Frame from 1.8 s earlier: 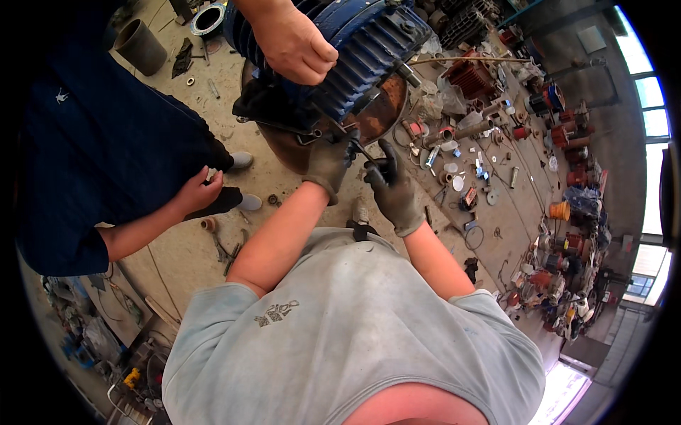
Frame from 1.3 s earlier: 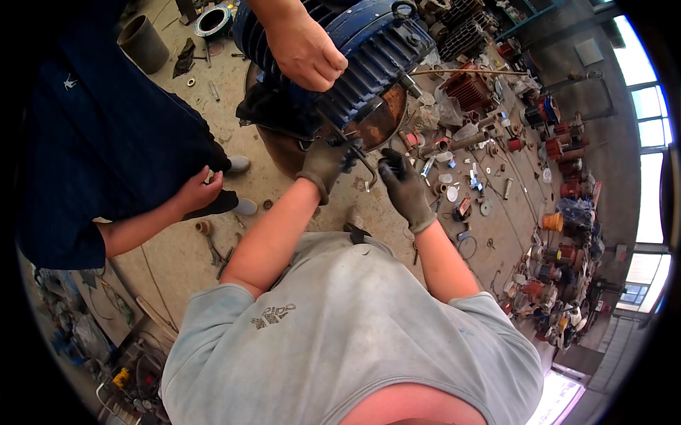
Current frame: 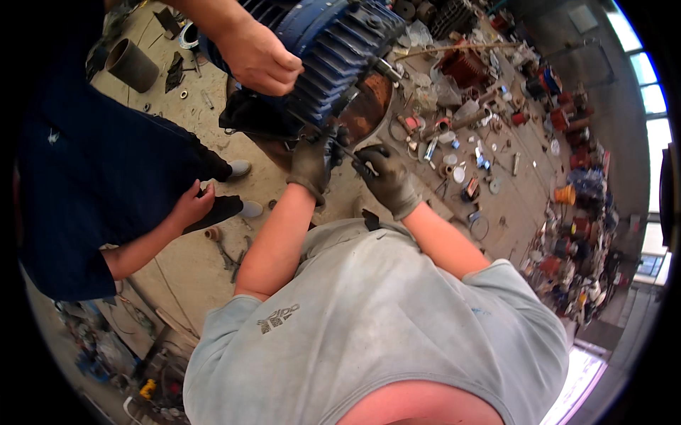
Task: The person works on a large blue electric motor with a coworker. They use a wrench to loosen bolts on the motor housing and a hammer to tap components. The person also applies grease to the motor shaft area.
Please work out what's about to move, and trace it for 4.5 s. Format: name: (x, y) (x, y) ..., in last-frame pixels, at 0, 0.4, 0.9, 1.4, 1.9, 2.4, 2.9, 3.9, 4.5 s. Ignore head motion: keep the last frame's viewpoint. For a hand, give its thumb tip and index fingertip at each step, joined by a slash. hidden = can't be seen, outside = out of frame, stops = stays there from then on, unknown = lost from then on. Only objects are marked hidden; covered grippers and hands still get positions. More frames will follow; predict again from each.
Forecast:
L-shaped hex key: (347, 152) (327, 154) (325, 148) (337, 151) (345, 148) (344, 151) (340, 154) (342, 142) (337, 142)
left hand: (334, 124)/(342, 129) (319, 131)/(328, 132) (318, 127)/(326, 130) (320, 128)/(330, 128) (331, 129)/(334, 130) (330, 126)/(334, 129) (327, 130)/(338, 128) (331, 127)/(340, 131) (324, 130)/(331, 130)
right hand: (358, 164)/(363, 151) (347, 166)/(345, 171) (348, 167)/(337, 163) (349, 164)/(356, 151) (368, 145)/(345, 158) (350, 169)/(350, 163) (348, 160)/(363, 148) (360, 149)/(350, 158) (351, 158)/(355, 147)

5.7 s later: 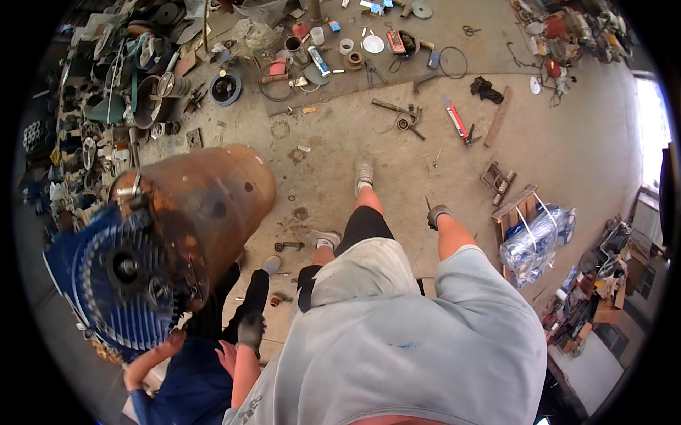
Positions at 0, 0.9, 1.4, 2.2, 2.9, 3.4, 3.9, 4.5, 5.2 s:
left hand: (262, 316)/(263, 318) (281, 262)/(276, 259) (109, 346)/(103, 353) (120, 363)/(123, 368) (127, 357)/(131, 364) (120, 342)/(126, 347) (111, 321)/(111, 333) (302, 248)/(299, 252) (462, 160)/(460, 159)
right hand: (430, 225)/(433, 222) (447, 187)/(469, 195) (414, 129)/(427, 135) (386, 77)/(397, 82) (362, 59)/(369, 63) (360, 55)/(367, 53) (317, 60)/(326, 61) (285, 10)/(287, 5) (240, 54)/(246, 43)

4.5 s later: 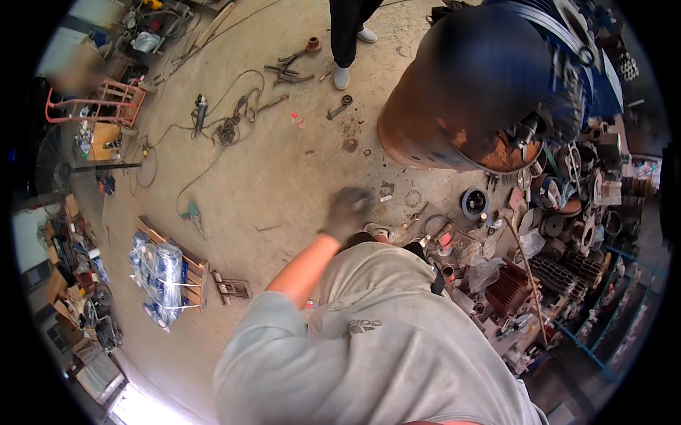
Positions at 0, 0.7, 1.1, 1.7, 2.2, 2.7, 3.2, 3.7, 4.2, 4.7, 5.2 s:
orange remote control: (384, 315) (384, 315) (384, 315) (384, 315) (384, 315) (384, 315) (384, 315) (384, 316) (347, 314) (354, 314) (352, 315)
left hand: (370, 203)/(369, 195) (290, 301)/(290, 299) (299, 309)/(297, 306) (317, 335)/(313, 346) (265, 290)/(260, 296) (323, 149)/(318, 150) (373, 215)/(371, 214) (384, 251)/(386, 252) (398, 242)/(399, 243) (388, 240)/(391, 238) (400, 223)/(400, 220)
right hand: (467, 316)/(467, 317) (481, 290)/(480, 295) (480, 299)/(481, 301) (471, 290)/(470, 284) (425, 318)/(419, 325) (313, 323)/(310, 329) (324, 299)/(328, 314) (378, 304)/(372, 321) (346, 304)/(336, 310) (352, 307)/(341, 317) (376, 311)/(376, 315)

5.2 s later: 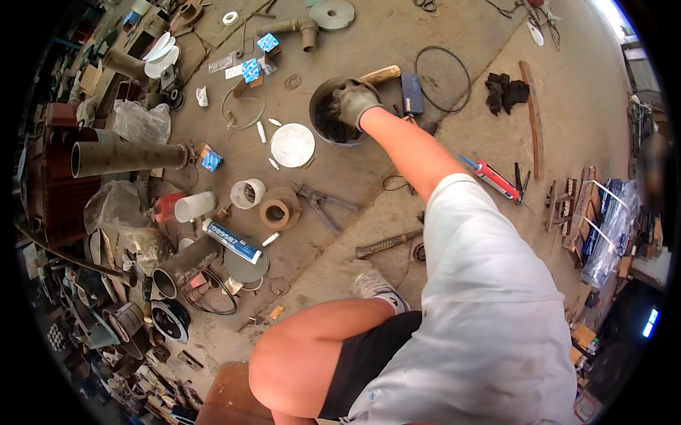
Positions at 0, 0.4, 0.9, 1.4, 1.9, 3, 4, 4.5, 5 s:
crumpled greasy brown rag: (335, 109) (371, 27) (360, 38) (360, 38) (360, 38) (360, 38) hidden hidden hidden
left hand: (285, 343)/(285, 336) (279, 342)/(280, 336) (277, 350)/(279, 344) (277, 354)/(280, 347) (260, 352)/(264, 342) outside/(165, 420) unknown
right hand: (339, 112)/(339, 96) (372, 5)/(377, 8) (339, 103)/(327, 99) (351, 108)/(349, 102) (339, 106)/(349, 99) outside/(180, 424) outside unknown

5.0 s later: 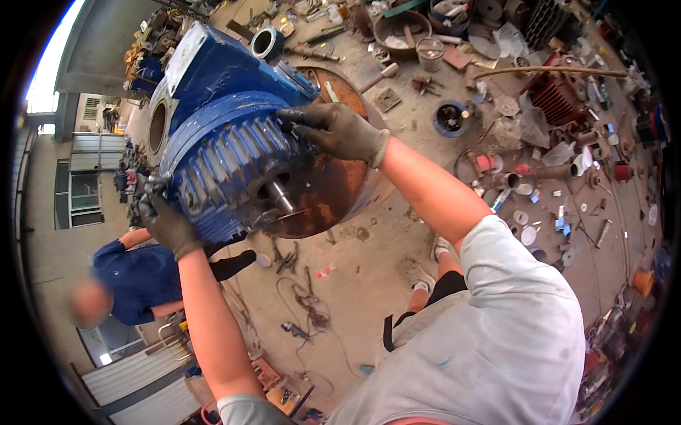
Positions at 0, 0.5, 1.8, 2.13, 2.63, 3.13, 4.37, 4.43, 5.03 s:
small dark bolt: hidden hidden hidden (275, 258) (240, 213) (246, 210) hidden hidden hidden
left hand: (151, 190)/(156, 185) (145, 203)/(152, 198) (226, 269)/(222, 262) (269, 258)/(266, 251) (242, 213)/(237, 213) (251, 216)/(244, 208) (241, 211)/(227, 198) (242, 210)/(227, 197) (238, 207)/(222, 199)
right hand: (297, 134)/(280, 115) (281, 118)/(282, 101) (180, 161)/(171, 134) (171, 119)/(182, 101) (162, 118)/(185, 105) (167, 111)/(188, 99) (160, 120)/(183, 96) (159, 123)/(184, 97) (161, 111)/(189, 81)

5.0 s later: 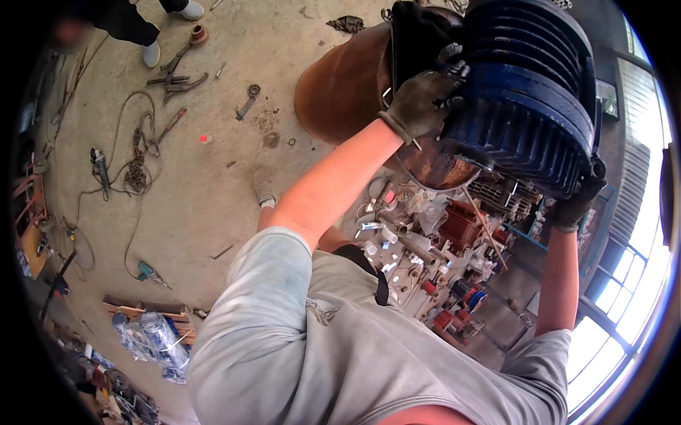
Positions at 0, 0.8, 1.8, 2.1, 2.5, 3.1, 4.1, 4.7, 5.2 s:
L-shaped hex key: (221, 253) (221, 253) (221, 253) (221, 253) (221, 253) (221, 253) (317, 231) (318, 216) (305, 222)
left hand: (464, 106)/(468, 74) (284, 190)/(279, 178) (218, 153)/(215, 150) (210, 192)/(209, 189) (238, 227)/(234, 223) (277, 262)/(273, 256) (314, 253)/(313, 248) (320, 236)/(321, 231) (324, 241)/(324, 237)
right hand: (606, 182)/(594, 154) (578, 171)/(591, 163) (243, 321)/(237, 322) (227, 312)/(218, 312) (222, 308)/(216, 309) (219, 270)/(217, 275) (306, 252)/(308, 248) (311, 250)/(312, 241) (311, 251)/(306, 245)

